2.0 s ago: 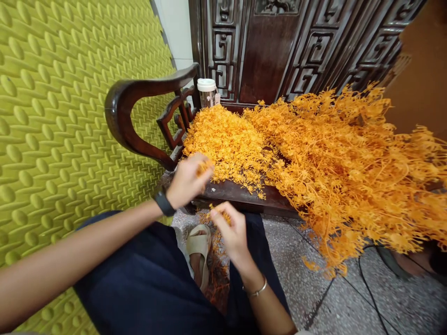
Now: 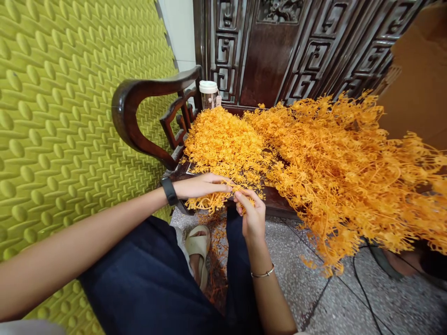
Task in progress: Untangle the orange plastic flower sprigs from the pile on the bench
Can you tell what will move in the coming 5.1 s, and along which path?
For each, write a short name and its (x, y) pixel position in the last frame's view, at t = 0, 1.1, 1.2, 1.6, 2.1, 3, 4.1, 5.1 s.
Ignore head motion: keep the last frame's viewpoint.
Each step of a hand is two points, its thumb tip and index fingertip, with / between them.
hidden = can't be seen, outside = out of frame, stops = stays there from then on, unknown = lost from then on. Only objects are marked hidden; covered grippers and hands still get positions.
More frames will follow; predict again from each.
tangled orange plastic flower sprig: (210, 200) (219, 186) (221, 188) (219, 195) (213, 204) (205, 230) (220, 218) (224, 199)
small handful of orange plastic florets: hidden (244, 204) (241, 205) (242, 202) (237, 214) (246, 219) (256, 214) (251, 206)
left hand: (233, 191)/(240, 193) (232, 192)/(225, 185) (231, 194)/(228, 187) (228, 205)/(221, 197) (225, 214)/(210, 209) (233, 228)/(219, 233) (252, 208)/(245, 223) (234, 175)/(243, 181)
right hand: (237, 194)/(238, 193) (241, 195)/(244, 195) (237, 196)/(236, 193) (231, 199)/(232, 200) (225, 221)/(226, 219) (246, 225)/(247, 231) (257, 208)/(256, 207) (249, 196)/(246, 190)

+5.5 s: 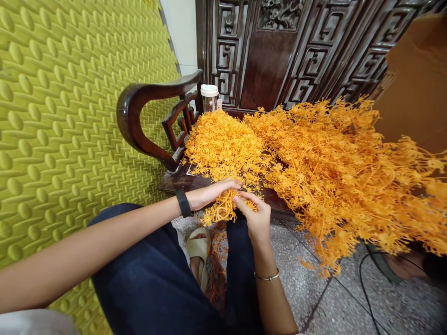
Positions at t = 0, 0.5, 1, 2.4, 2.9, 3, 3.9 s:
tangled orange plastic flower sprig: (222, 207) (221, 212) (217, 222) (215, 216) (204, 225) (204, 225) (202, 215)
small handful of orange plastic florets: (251, 205) (271, 203) (260, 202) (250, 207) (255, 204) (256, 205) (279, 207)
left hand: (239, 186)/(245, 187) (235, 189)/(238, 195) (244, 197)/(244, 198) (241, 194)/(240, 198) (244, 202)/(238, 207) (243, 204)/(237, 210) (239, 181)/(243, 191)
right hand: (236, 199)/(236, 194) (259, 193)/(258, 187) (247, 196)/(246, 195) (244, 195)/(240, 190) (242, 199)/(238, 197) (242, 201)/(239, 200) (281, 202)/(278, 201)

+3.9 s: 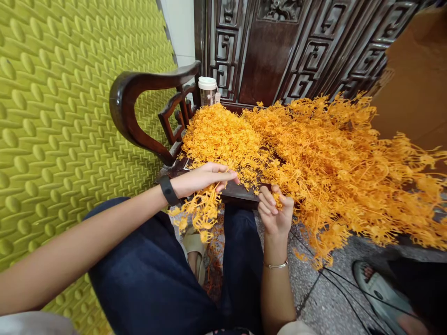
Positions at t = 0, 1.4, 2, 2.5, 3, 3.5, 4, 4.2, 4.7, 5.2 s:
tangled orange plastic flower sprig: (200, 208) (216, 213) (215, 212) (213, 217) (206, 224) (198, 227) (194, 230) (194, 231) (199, 234) (213, 225)
small handful of orange plastic florets: (277, 201) (252, 199) (258, 199) (249, 202) (249, 206) (245, 213) (245, 218) (247, 222) (274, 210) (267, 211)
left hand: (238, 175)/(242, 185) (240, 196)/(238, 187) (235, 194)/(236, 194) (235, 199)/(236, 200) (244, 205)/(238, 211) (243, 216)/(235, 220) (244, 220)/(234, 225) (245, 223)/(233, 227) (244, 211)/(236, 215) (249, 201)/(243, 209)
right hand: (279, 196)/(277, 194) (235, 196)/(235, 197) (245, 191)/(244, 195) (233, 202)/(234, 206) (245, 206)/(243, 212) (246, 217)/(240, 225) (244, 219)/(242, 232) (248, 226)/(244, 236) (276, 215)/(270, 221) (267, 207)/(265, 211)

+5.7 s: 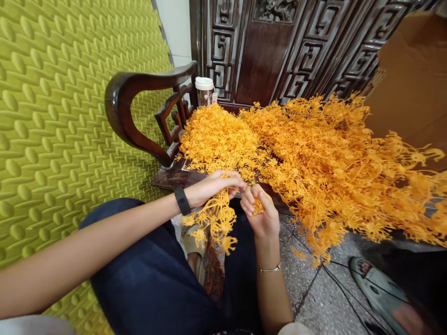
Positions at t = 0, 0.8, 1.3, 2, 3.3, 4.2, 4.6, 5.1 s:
tangled orange plastic flower sprig: (215, 217) (223, 206) (241, 208) (239, 231) (237, 231) (236, 194) (233, 193) (229, 210)
small handful of orange plastic florets: (258, 207) (254, 204) (276, 202) (298, 208) (332, 218) (272, 199) (269, 195) (265, 197)
left hand: (244, 183)/(244, 191) (240, 166)/(239, 174) (266, 186)/(258, 181) (275, 218)/(276, 218) (264, 224)/(256, 229) (250, 187)/(248, 176) (249, 190)/(244, 177) (247, 200)/(243, 200)
right hand: (259, 193)/(256, 200) (237, 198)/(233, 183) (258, 194)/(256, 191) (285, 194)/(282, 195) (353, 208)/(356, 201) (271, 188)/(266, 187) (255, 187)/(252, 182) (247, 192)/(246, 192)

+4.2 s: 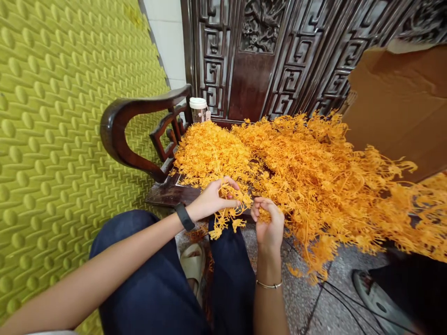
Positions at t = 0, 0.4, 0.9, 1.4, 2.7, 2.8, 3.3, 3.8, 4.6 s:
tangled orange plastic flower sprig: (228, 210) (225, 210) (222, 228) (219, 223) (223, 227) (223, 227) (227, 224) (223, 226) (217, 232)
small handful of orange plastic florets: (264, 214) (261, 211) (257, 213) (254, 214) (258, 207) (257, 207) (256, 215) (250, 214) (252, 212)
left hand: (241, 203)/(239, 192) (240, 207)/(236, 193) (239, 217)/(236, 216) (237, 214)/(236, 216) (240, 210)/(238, 214) (240, 209)/(239, 213) (242, 214)/(242, 203) (242, 225)/(244, 201) (242, 223)/(236, 222)
right hand: (262, 203)/(257, 202) (246, 203)/(244, 197) (239, 208)/(239, 208) (244, 202)/(245, 205) (269, 195)/(261, 200) (268, 194)/(260, 200) (251, 202)/(253, 197) (233, 212)/(232, 204) (236, 212)/(242, 213)

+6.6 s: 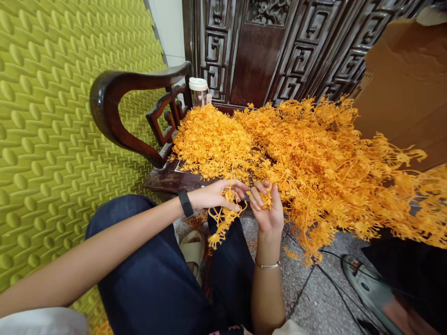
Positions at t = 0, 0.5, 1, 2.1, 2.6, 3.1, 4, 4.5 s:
tangled orange plastic flower sprig: (225, 218) (223, 220) (224, 218) (206, 214) (205, 219) (204, 218) (205, 215) (215, 202)
small handful of orange plastic florets: (265, 199) (253, 201) (249, 202) (255, 216) hidden hidden hidden (247, 211)
left hand: (241, 212)/(253, 191) (237, 211)/(248, 189) (238, 212)/(248, 185) (245, 208)/(246, 203) (237, 228)/(240, 227) (239, 223)/(242, 219) (238, 214)/(244, 216) (225, 182)/(235, 185)
right hand: (274, 185)/(267, 186) (236, 199)/(235, 199) (234, 202)/(232, 195) (247, 209)/(246, 208) (252, 238)/(247, 232) (251, 228)/(246, 223) (252, 217)/(255, 217) (238, 205)/(246, 206)

